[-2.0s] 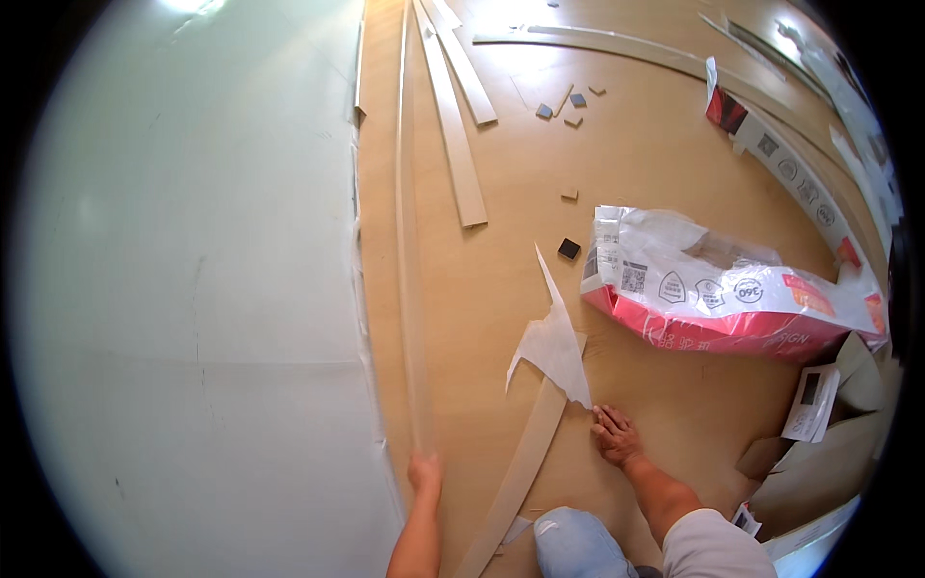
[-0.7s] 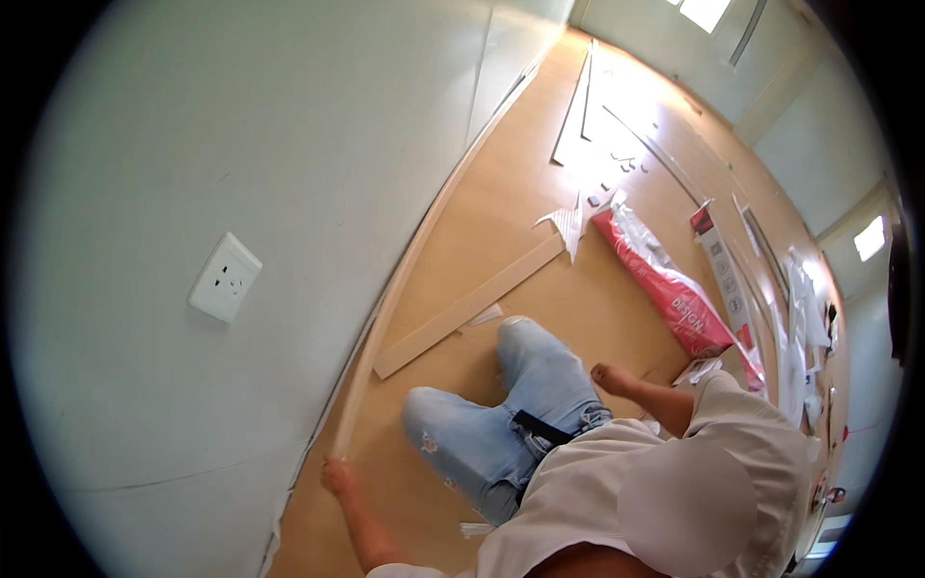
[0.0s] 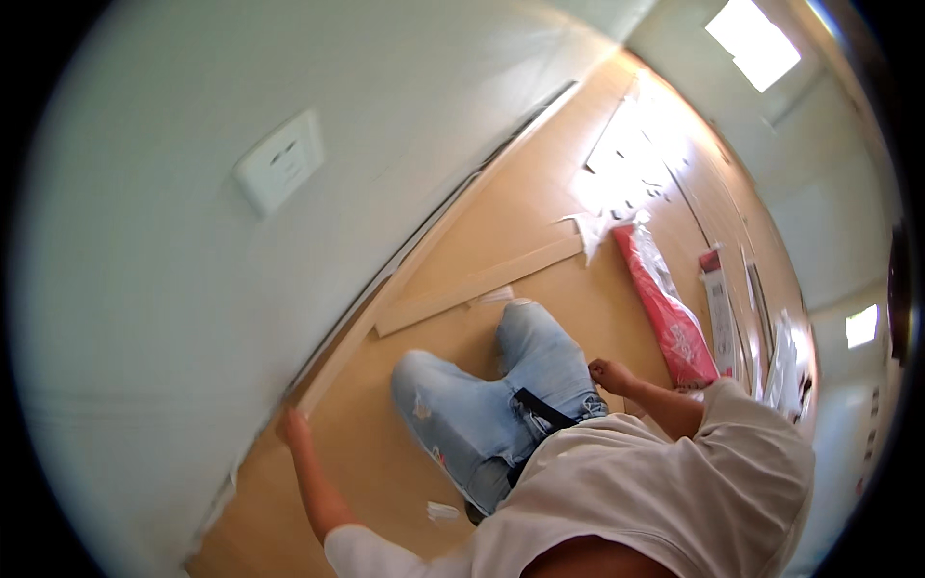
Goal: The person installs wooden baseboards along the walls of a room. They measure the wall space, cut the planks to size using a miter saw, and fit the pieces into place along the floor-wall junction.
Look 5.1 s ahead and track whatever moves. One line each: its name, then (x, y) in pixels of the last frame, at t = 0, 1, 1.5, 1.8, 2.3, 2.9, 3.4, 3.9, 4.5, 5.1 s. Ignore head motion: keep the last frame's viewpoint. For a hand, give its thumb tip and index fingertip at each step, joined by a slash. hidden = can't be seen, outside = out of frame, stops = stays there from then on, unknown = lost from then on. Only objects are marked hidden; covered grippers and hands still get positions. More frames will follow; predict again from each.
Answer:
long wooden baseboard: (412, 263) (413, 265) (429, 250) (412, 273) (397, 302) (386, 307) (430, 305) (421, 337) stops
short wooden baseboard: (480, 285) (480, 285) (480, 285) (480, 285) (466, 306) (472, 302) (514, 322) (382, 413) (393, 441) (353, 453)
red pencil: hidden hidden hidden (594, 363) (529, 277) (506, 274) (547, 297) (429, 404) (496, 355) (459, 361)
left hand: (303, 412)/(296, 413) (286, 401)/(279, 400) (306, 387)/(296, 388) (315, 373)/(309, 369) (324, 371)/(319, 370) (328, 370)/(329, 370) (352, 398)/(348, 392) (412, 458)/(408, 441) (327, 498)/(325, 489) (314, 500)/(318, 488)
right hand: (593, 371)/(592, 373) (598, 377)/(597, 377) (591, 389)/(589, 386) (592, 356)/(589, 359) (528, 303)/(520, 285) (516, 298)/(512, 287) (559, 316)/(554, 311) (465, 422)/(456, 409) (499, 401)/(476, 383) (472, 394)/(459, 382)

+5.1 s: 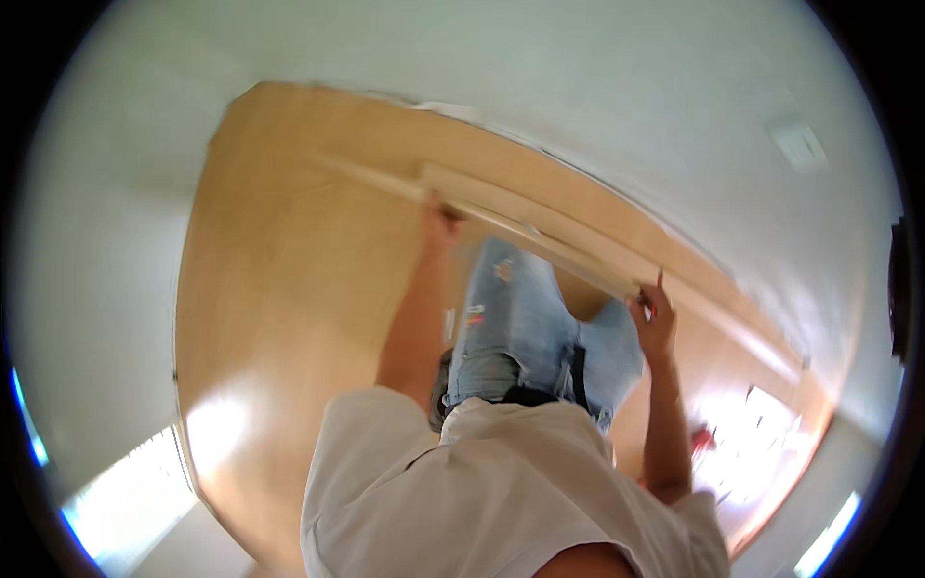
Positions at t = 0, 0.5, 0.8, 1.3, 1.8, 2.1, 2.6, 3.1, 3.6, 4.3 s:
long wooden baseboard: (622, 257) (622, 257) (622, 257) (622, 257) (622, 257) (622, 257) (622, 257) (622, 257) (622, 257) (590, 263)
short wooden baseboard: (488, 221) (369, 139) (338, 101) (369, 100) (367, 103) (371, 104) (370, 102) (350, 95) (369, 95) (376, 100)
red pencil: (659, 279) (557, 227) (591, 276) (590, 291) (588, 293) (586, 293) (600, 282) (613, 273) (624, 264) (613, 241)
left hand: (436, 190)/(448, 193) (442, 159)/(410, 163) (428, 116)/(395, 126) (438, 113)/(412, 121) (420, 111)/(401, 117) (435, 118)/(423, 125) (425, 113)/(409, 120) (423, 113)/(404, 114) (453, 134)/(438, 125) (451, 141)/(451, 126)
right hand: (631, 302)/(638, 287) (539, 247)/(538, 230) (575, 289)/(576, 282) (573, 302)/(576, 300) (573, 306)/(573, 302) (572, 305)/(572, 302) (571, 305)/(574, 304) (579, 301)/(577, 298) (607, 275)/(611, 264) (604, 267)/(609, 251)

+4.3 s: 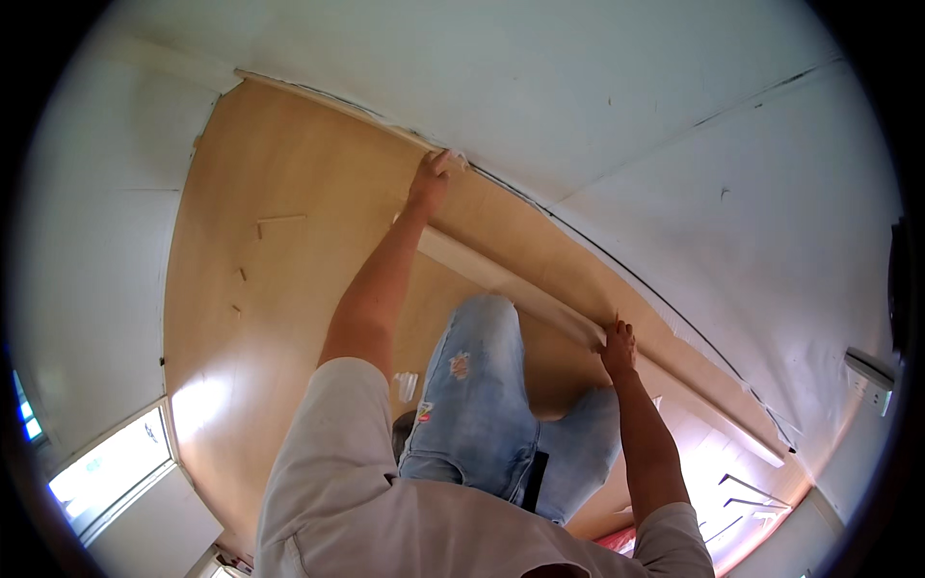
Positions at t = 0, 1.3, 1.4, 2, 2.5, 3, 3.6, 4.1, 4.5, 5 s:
long wooden baseboard: (587, 332) (619, 283) (619, 283) (626, 289) (655, 326) (667, 308) (654, 291) (729, 283) stops
red pencil: (617, 319) (677, 326) (675, 325) (674, 333) (667, 362) (681, 340) hidden hidden hidden hidden
left hand: (445, 172)/(449, 151) (488, 176)/(455, 162) (489, 172)/(456, 163) (494, 167)/(474, 158) (467, 166)/(460, 169) (456, 158)/(449, 161) (486, 166)/(468, 153) (470, 224)/(459, 207) (413, 322)/(408, 307) (426, 349)/(427, 347)
right hand: (600, 348)/(610, 331) (650, 329)/(659, 324) (650, 329)/(659, 323) (648, 336)/(657, 332) (671, 342)/(673, 347) (678, 313)/(688, 327) (685, 328)/(686, 324) (673, 320)/(671, 314) (652, 375)/(663, 368) (581, 501)/(589, 496)

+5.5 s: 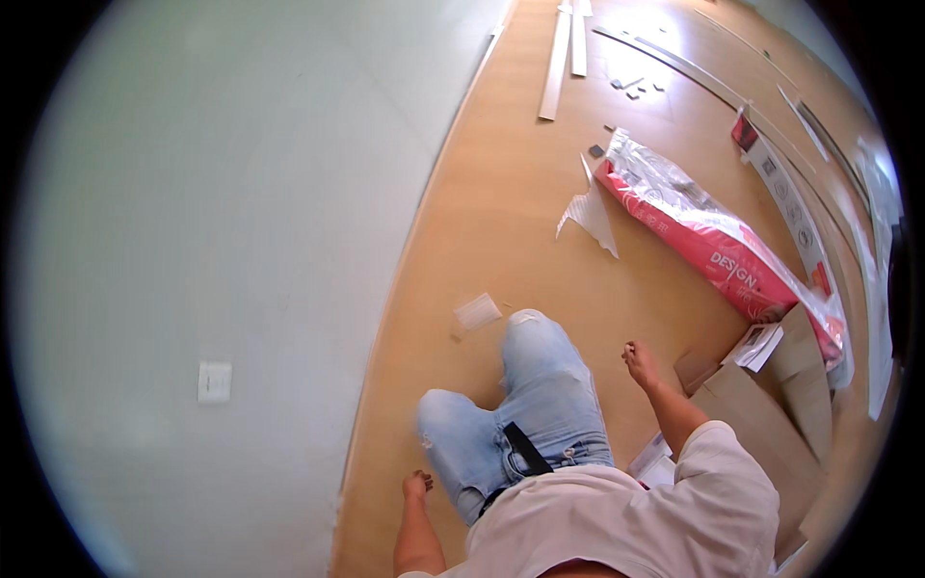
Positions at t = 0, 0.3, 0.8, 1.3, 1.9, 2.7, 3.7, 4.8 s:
long wooden baseboard: (400, 275) (400, 275) (400, 275) (400, 275) (464, 183) (477, 187) (490, 160) (466, 185)
red pencil: (630, 348) (608, 297) (585, 137) (589, 108) (590, 114) hidden (543, 58) (537, 61)
left hand: (421, 469)/(427, 469) (417, 338)/(413, 341) (491, 189)/(480, 178) (488, 192)/(477, 181) (497, 105)/(487, 93) (495, 105)/(487, 97) (496, 91)/(487, 88) (492, 103)/(483, 99)
right hand: (627, 344)/(627, 343) (598, 301)/(599, 297) (575, 144)/(575, 141) (581, 114)/(580, 110) (583, 122)/(580, 116) (560, 86)/(558, 81) (540, 64)/(537, 60) (534, 59)/(532, 61)

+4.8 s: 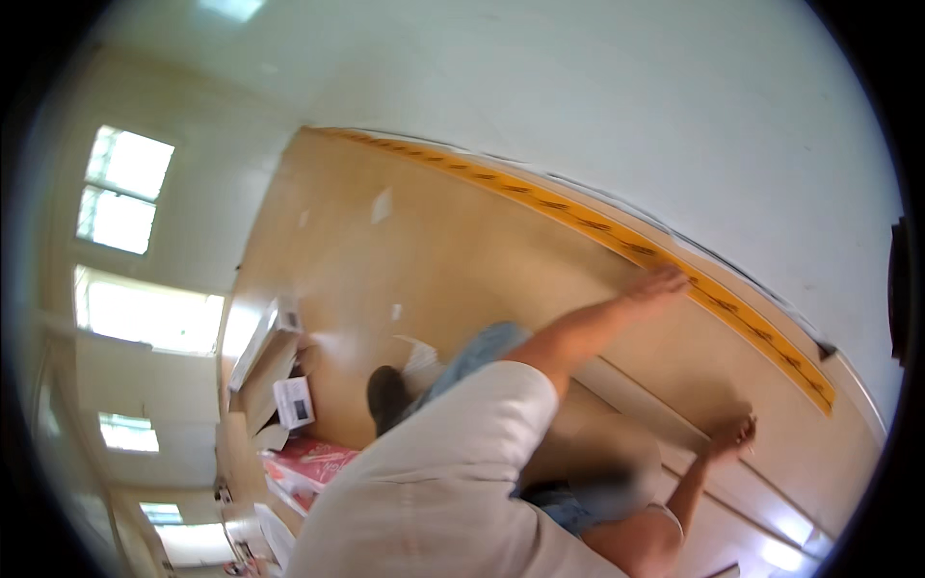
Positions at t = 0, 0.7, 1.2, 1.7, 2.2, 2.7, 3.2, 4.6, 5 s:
long wooden baseboard: (614, 240) (634, 243) (628, 241) (625, 252) (617, 283) (554, 255) (555, 263) (623, 233) (619, 229)
red pencil: (746, 429) hidden hidden hidden hidden hidden hidden (791, 390) (848, 373)
left hand: (673, 298)/(689, 284) (688, 293)/(696, 280) (696, 286)/(696, 281) (687, 302)/(690, 294) (677, 332)/(679, 328) (591, 286)/(595, 286) (589, 293)/(591, 293) (597, 222)/(603, 215) (592, 220)/(602, 208)
right hand: (749, 426)/(755, 420) (814, 466)/(822, 439) (758, 457)/(761, 439) (763, 378)/(777, 362) (773, 413)/(781, 410) (741, 407)/(751, 405) (740, 410)/(750, 406) (795, 376)/(794, 365) (848, 357)/(839, 358)

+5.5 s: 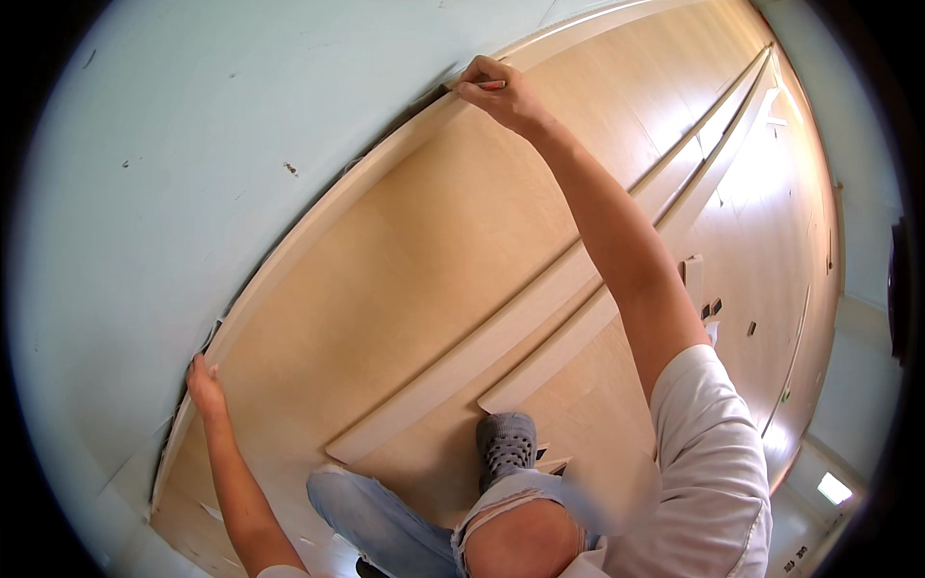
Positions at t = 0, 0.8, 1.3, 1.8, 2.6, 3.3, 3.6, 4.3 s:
long wooden baseboard: (243, 311) (241, 309) (243, 308) (237, 304) (306, 338) (338, 405) (340, 522) outside
red pencil: (488, 85) (489, 86) (486, 84) (453, 219) hidden hidden hidden hidden
left hand: (212, 370)/(200, 357) (211, 369)/(199, 357) (212, 370)/(200, 359) (205, 365)/(193, 351) (260, 410)/(242, 400) (301, 502)/(272, 484) (337, 537)/(309, 518) outside/(266, 572)
right hand: (467, 87)/(468, 88) (468, 88)/(468, 90) (465, 90)/(467, 91) (470, 217)/(454, 209) (487, 348)/(485, 330) (630, 367)/(631, 363) (627, 340)/(630, 330) (495, 560)/(503, 511)

